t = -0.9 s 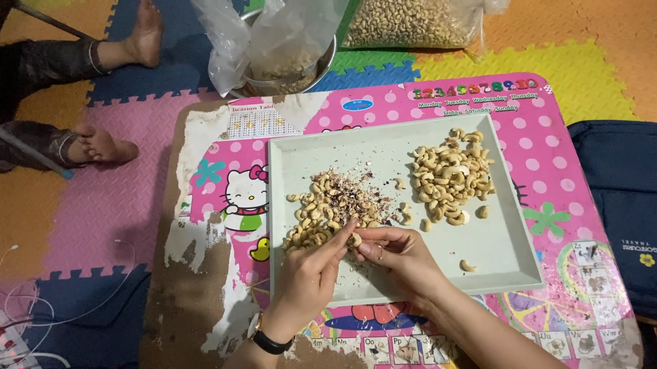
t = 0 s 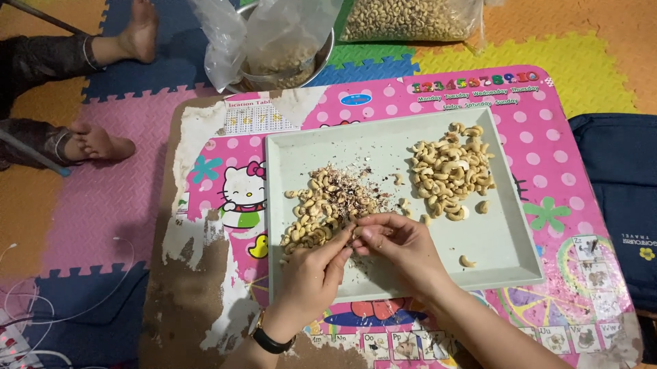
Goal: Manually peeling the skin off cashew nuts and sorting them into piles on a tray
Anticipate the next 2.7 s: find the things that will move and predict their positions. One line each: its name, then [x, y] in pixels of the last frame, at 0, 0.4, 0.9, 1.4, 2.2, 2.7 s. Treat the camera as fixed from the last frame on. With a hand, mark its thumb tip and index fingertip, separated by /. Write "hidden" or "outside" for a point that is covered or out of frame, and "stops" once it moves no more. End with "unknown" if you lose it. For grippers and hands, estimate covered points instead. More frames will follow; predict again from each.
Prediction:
left hand: [343, 253]/[352, 230] [343, 252]/[354, 215] [342, 250]/[353, 216] [345, 251]/[354, 219] [340, 246]/[344, 245] [350, 259]/[360, 227]
right hand: [365, 235]/[357, 222] [372, 231]/[361, 229] [363, 249]/[358, 229] [367, 251]/[361, 231] [374, 240]/[362, 227] [366, 254]/[360, 238]

